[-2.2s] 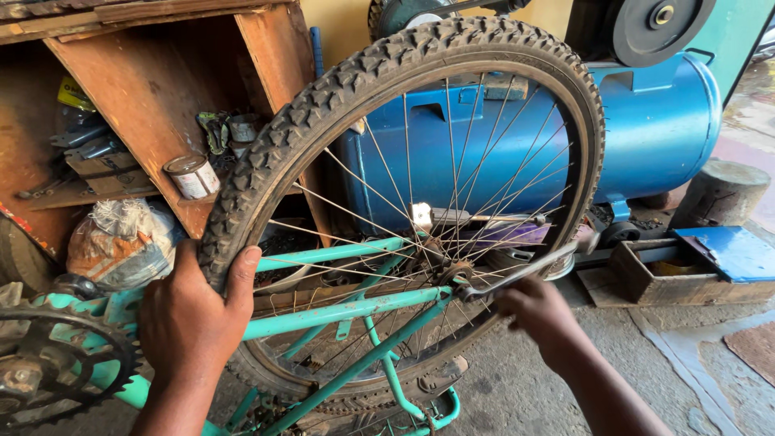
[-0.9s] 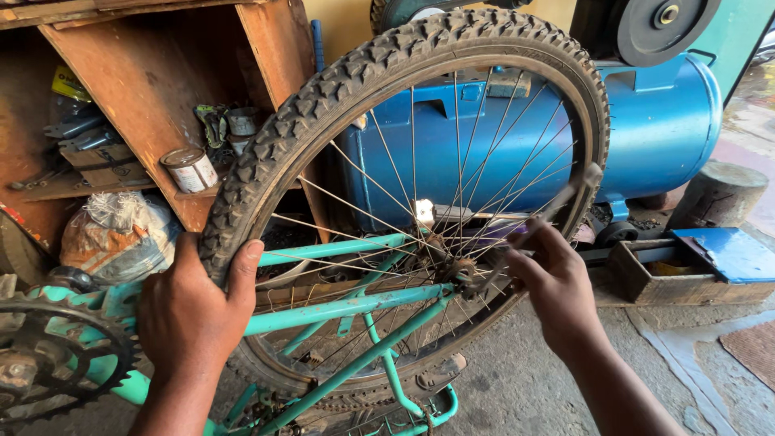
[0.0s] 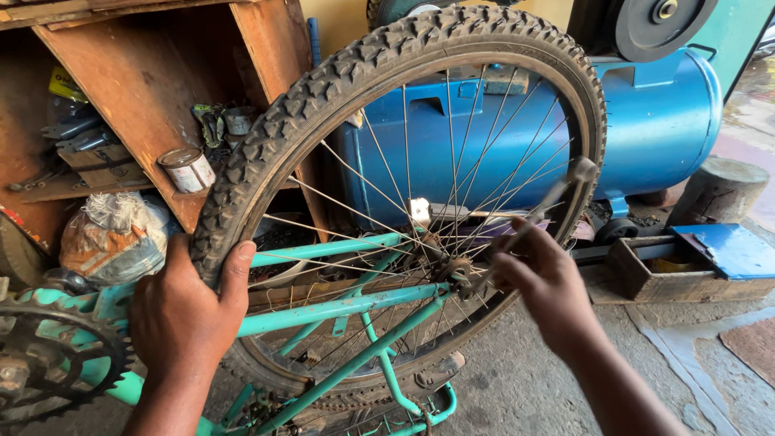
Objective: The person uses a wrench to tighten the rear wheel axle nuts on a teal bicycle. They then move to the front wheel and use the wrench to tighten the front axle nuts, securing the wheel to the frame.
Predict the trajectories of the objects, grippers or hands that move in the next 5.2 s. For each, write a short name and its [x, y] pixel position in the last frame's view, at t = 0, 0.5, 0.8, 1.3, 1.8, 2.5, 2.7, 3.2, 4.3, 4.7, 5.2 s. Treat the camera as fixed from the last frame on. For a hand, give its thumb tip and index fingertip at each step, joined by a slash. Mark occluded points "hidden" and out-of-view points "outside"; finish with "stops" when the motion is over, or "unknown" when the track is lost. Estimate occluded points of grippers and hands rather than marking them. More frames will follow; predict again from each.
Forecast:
silver ring wrench: [530, 223] [432, 345] [507, 309] [475, 229] [475, 319] [422, 267] [454, 333] [534, 290] [474, 323] stops
small metal axle nut: [464, 286] [467, 288] [467, 292] [467, 291] [467, 290] [465, 285] [465, 284] [477, 297] stops
left hand: [251, 248]/[203, 261] [251, 248]/[203, 262] [253, 247]/[202, 260] [252, 248]/[203, 260] [253, 246]/[203, 262] [252, 246]/[204, 249] [254, 245]/[205, 253] [398, 333]/[382, 277] [424, 325]/[416, 279] [433, 309]/[402, 284] [423, 305]/[394, 281]
right hand: [500, 264]/[506, 236] [438, 352]/[420, 318] [489, 332]/[485, 322] [456, 291]/[464, 242] [466, 348]/[447, 324] [444, 306]/[427, 272] [434, 385]/[411, 362] [522, 305]/[528, 298] outside [642, 188]/[651, 181] [523, 302]/[499, 308]

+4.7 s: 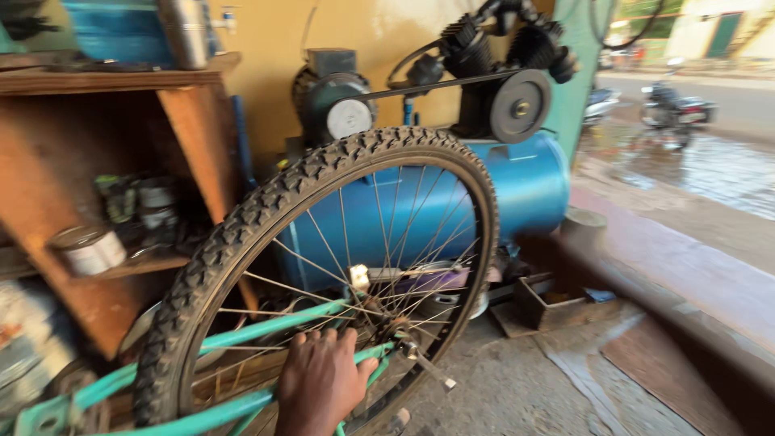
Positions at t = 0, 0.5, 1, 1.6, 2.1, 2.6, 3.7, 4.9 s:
silver ring wrench: [431, 368] [431, 368] [457, 327] [388, 325] [372, 377] [364, 375] stops
left hand: [374, 365]/[343, 345] [364, 362]/[334, 343] [367, 363]/[337, 347] [374, 356]/[360, 318] [362, 323]/[353, 367] [365, 324]/[350, 371] [362, 328]/[349, 373] [362, 331]/[348, 374]
right hand: [518, 243]/[523, 236] [448, 345]/[429, 354] [447, 330]/[454, 328] [373, 344]/[366, 329] [420, 339]/[401, 367] [406, 337]/[403, 356] [407, 330]/[398, 354] [400, 340]/[400, 341]

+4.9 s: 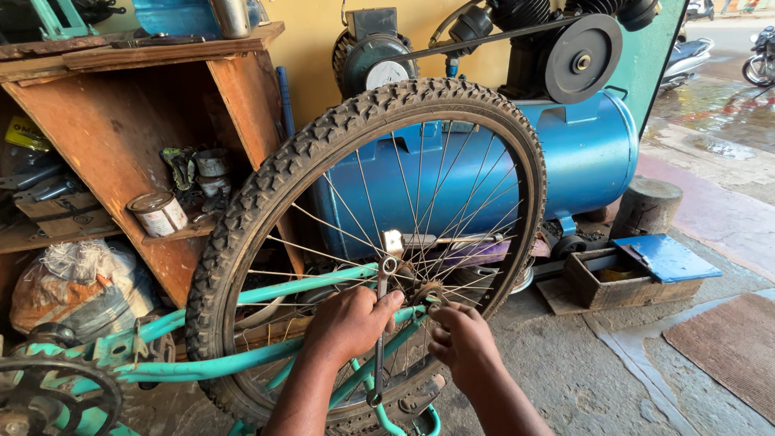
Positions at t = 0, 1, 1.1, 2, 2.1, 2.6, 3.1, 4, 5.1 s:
silver ring wrench: [380, 329] [380, 316] [376, 314] [335, 2] [331, 2] [322, 87] [361, 197] hidden [462, 388]
left hand: [397, 294]/[383, 335] [382, 273]/[387, 305] [373, 272]/[389, 282] [374, 206]/[385, 237] [366, 210]/[379, 239] [328, 205]/[354, 226] outside unknown
right hand: [438, 307]/[438, 308] [405, 304]/[408, 310] [378, 328]/[392, 312] [339, 1]/[357, 20] [343, 6]/[358, 21] [335, 87]/[341, 99] [383, 202]/[393, 219] unknown

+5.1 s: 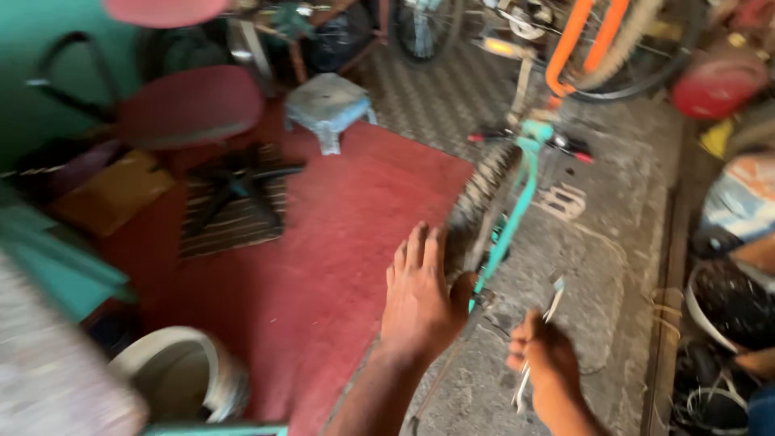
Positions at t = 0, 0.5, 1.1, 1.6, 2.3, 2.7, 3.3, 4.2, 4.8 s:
silver ring wrench: [539, 343] [452, 356] [568, 291] [486, 321] [518, 325] [508, 318] [477, 329] [485, 303] [540, 267]
small metal axle nut: hidden hidden [492, 308] [492, 308] [492, 308] [492, 308] [492, 312] [497, 280] [505, 282]
left hand: [468, 276]/[436, 226] [499, 256]/[470, 202] [471, 257]/[458, 207] [448, 275]/[427, 221] [407, 349]/[392, 304] [405, 353]/[400, 303] [415, 356]/[405, 314] [412, 354]/[403, 313] [426, 357]/[399, 309]
right hand: [534, 312]/[521, 329] [447, 351]/[435, 355] [595, 269]/[565, 274] [486, 308]/[479, 304] [511, 320]/[514, 322] [505, 324]/[507, 313] [483, 326]/[466, 318] [495, 310]/[481, 311] [540, 254]/[537, 244]

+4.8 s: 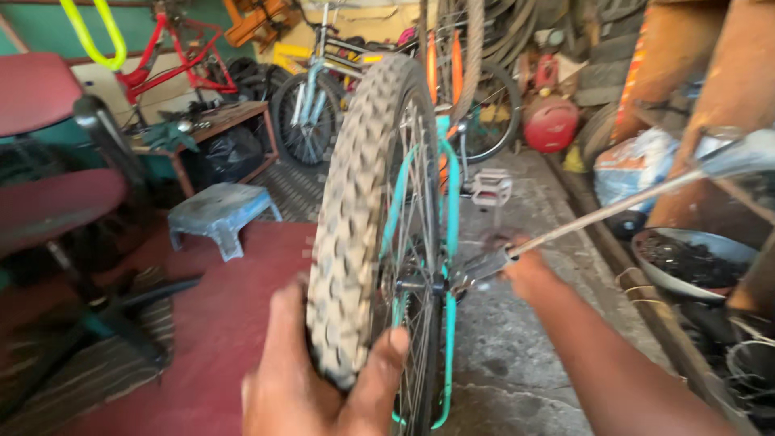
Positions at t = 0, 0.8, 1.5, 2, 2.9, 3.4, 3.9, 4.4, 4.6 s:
silver ring wrench: [494, 266] [515, 220] [481, 245] [454, 217] [440, 260] [456, 219] [448, 348] [454, 218] [446, 258]
metal bicycle kickstand: [618, 211] [591, 326] [393, 374] [405, 365] [409, 373] [385, 358] [391, 363] [389, 372] [393, 371]
small metal axle nut: [465, 285] [476, 286] [492, 289] [471, 285] [442, 286] [465, 288] [472, 295] [456, 289] hidden
left hand: [393, 334]/[325, 267] [566, 302]/[555, 320] [399, 404]/[383, 375] [404, 395]/[396, 395] [376, 394]/[367, 366] [364, 404]/[360, 363] [376, 408]/[371, 364] [381, 409]/[373, 368] [385, 406]/[379, 365]
right hand: [487, 251]/[478, 243] [488, 244]/[499, 226] [465, 255]/[470, 245] [443, 237]/[448, 229] [446, 268]/[440, 269] [459, 249]/[453, 215] [450, 385]/[419, 376] [453, 246]/[443, 229] [444, 279]/[430, 271]

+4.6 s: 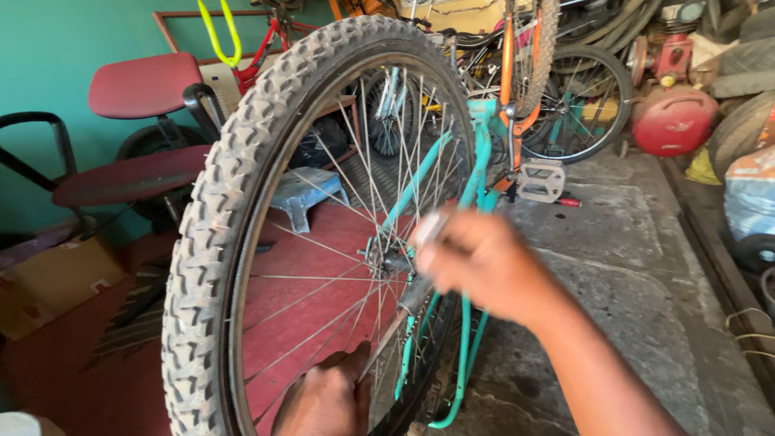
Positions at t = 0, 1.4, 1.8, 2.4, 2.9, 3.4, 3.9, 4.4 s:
silver ring wrench: [436, 236] [413, 355] [461, 334] [491, 323] hidden hidden hidden hidden
right hand: [427, 257]/[418, 249] [434, 347]/[426, 337] [462, 337]/[454, 331] [490, 307]/[495, 330] [451, 275]/[461, 264] [453, 272]/[457, 258] [458, 264]/[463, 254] [455, 258]/[455, 274]

